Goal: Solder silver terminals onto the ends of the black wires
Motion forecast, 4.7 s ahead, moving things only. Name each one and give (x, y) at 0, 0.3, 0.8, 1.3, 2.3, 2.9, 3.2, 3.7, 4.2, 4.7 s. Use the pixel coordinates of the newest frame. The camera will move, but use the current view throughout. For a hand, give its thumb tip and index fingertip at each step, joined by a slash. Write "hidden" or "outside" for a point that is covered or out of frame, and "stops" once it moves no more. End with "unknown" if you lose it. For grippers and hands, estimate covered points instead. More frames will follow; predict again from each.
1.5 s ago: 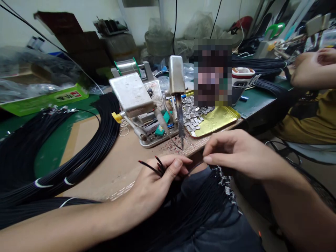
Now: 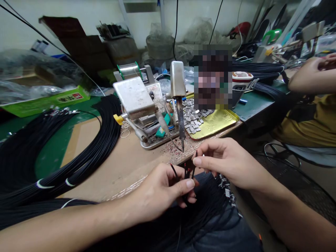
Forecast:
bunch of black wires: (186, 176) (183, 170) (173, 169) (170, 167) (158, 161) (157, 158) (157, 157) (156, 156) (159, 160) (158, 160)
small silver terminal: hidden hidden hidden (189, 157) (186, 153) (185, 151) (185, 150) (185, 150) (185, 153) (185, 154)
left hand: (203, 181)/(198, 193) (201, 176)/(193, 185) (196, 171)/(191, 171) (192, 171)/(186, 170) (184, 158)/(189, 161) (184, 156)/(186, 161) (184, 156)/(185, 161) (184, 156)/(185, 161) (188, 159)/(186, 159) (186, 156)/(183, 158)
right hand: (192, 166)/(196, 165) (186, 170)/(190, 172) (193, 166)/(198, 165) (188, 158)/(188, 159) (187, 153)/(189, 146) (185, 152)/(189, 148) (186, 151)/(189, 147) (186, 151)/(189, 147) (185, 156)/(191, 151) (184, 158)/(191, 153)

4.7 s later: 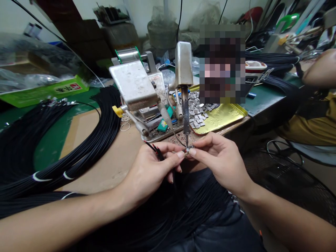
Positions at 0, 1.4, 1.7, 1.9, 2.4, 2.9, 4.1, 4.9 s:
bunch of black wires: (159, 155) (178, 168) (187, 169) (187, 170) (176, 168) (172, 168) (160, 154) (158, 153)
small silver terminal: hidden hidden hidden (198, 122) (206, 150) hidden (190, 146) (190, 145)
left hand: (190, 152)/(187, 154) (204, 179)/(199, 179) (203, 176)/(203, 182) (204, 175)/(202, 182) (201, 171)/(195, 177) (201, 170)/(195, 179) (184, 152)/(184, 152) (186, 153)/(187, 155)
right hand: (188, 154)/(195, 149) (208, 161)/(212, 165) (203, 121)/(201, 120) (199, 122)/(199, 123) (209, 146)/(205, 148) (199, 166)/(201, 167) (190, 149)/(193, 140) (189, 148)/(193, 142)

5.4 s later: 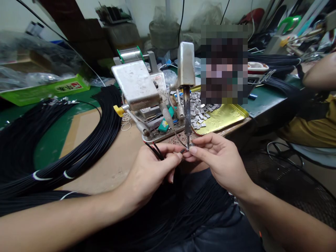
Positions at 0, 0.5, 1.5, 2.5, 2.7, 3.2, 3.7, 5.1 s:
bunch of black wires: (159, 154) (160, 155) (160, 157) (202, 214) (200, 203) (199, 196) (181, 177) (158, 159)
small silver terminal: hidden hidden hidden hidden (206, 116) hidden hidden (192, 148)
left hand: (186, 154)/(188, 156) (188, 156)/(187, 153) (189, 157)/(189, 155) (236, 250)/outside (230, 233)/outside (221, 213)/(225, 231) (209, 182)/(207, 187) (191, 159)/(190, 154)
right hand: (189, 150)/(193, 145) (189, 152)/(193, 148) (190, 153)/(194, 150) (204, 125)/(203, 124) (208, 118)/(205, 115) (207, 186)/(201, 191) (203, 167)/(201, 164) (193, 149)/(194, 145)

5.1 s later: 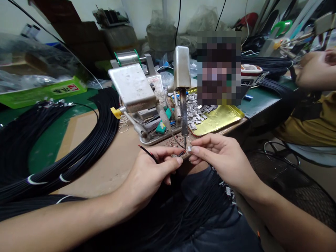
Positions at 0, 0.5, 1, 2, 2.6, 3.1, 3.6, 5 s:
bunch of black wires: (155, 160) (154, 158) (154, 157) (157, 161) (157, 160) (158, 161) (179, 179) (172, 172)
left hand: (188, 160)/(188, 155) (188, 155)/(187, 155) (187, 154)/(187, 154) (189, 156)/(185, 156) (189, 156)/(186, 156) (189, 157)/(188, 158) (201, 191)/(203, 191) (198, 174)/(191, 177)
right hand: (190, 150)/(191, 146) (187, 153)/(190, 145) (187, 150)/(189, 144) (187, 154)/(191, 148) (188, 153)/(191, 148) (188, 155)/(192, 151) (205, 123)/(203, 123) (196, 169)/(196, 169)

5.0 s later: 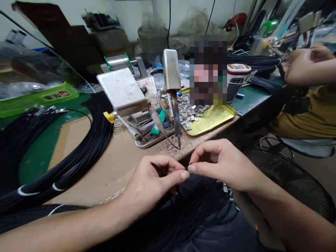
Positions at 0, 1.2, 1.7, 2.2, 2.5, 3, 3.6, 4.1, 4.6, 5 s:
bunch of black wires: (167, 174) (150, 161) (150, 160) (150, 160) (150, 160) (152, 162) (153, 163) (153, 163) (169, 169) (183, 174)
left hand: (193, 175)/(186, 178) (180, 154)/(181, 155) (179, 154)/(182, 156) (180, 154)/(182, 158) (180, 156)/(182, 157) (181, 157)/(180, 158) (181, 156)/(181, 158) (182, 156)/(181, 158) (193, 195)/(205, 194) (196, 176)/(195, 182)
right hand: (190, 169)/(191, 169) (181, 153)/(184, 144) (182, 154)/(184, 144) (182, 153)/(185, 144) (179, 155)/(184, 145) (180, 157)/(184, 150) (181, 156)/(184, 149) (180, 158)/(184, 151) (196, 119)/(194, 115) (204, 109)/(201, 112)

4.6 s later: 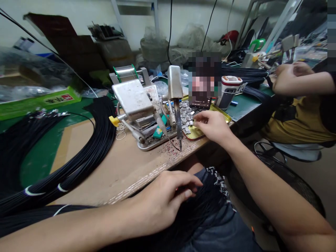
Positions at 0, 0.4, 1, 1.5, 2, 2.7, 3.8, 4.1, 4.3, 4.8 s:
bunch of black wires: (173, 168) (186, 173) (187, 167) (179, 163) (178, 156) stops
small silver terminal: hidden (201, 122) (196, 136) (191, 150) (185, 150) (184, 149) (184, 152) stops
left hand: (194, 192)/(204, 192) (197, 173)/(196, 180) (193, 171)/(190, 169) (188, 167)/(186, 160) (184, 157)/(183, 157) (183, 154)/(183, 155) (184, 158)/(183, 157) stops
right hand: (195, 124)/(193, 121) (203, 115)/(201, 118) (192, 164)/(193, 166) (191, 151)/(188, 149) (185, 153)/(185, 146) (184, 150)/(186, 147) (183, 154)/(187, 151) stops

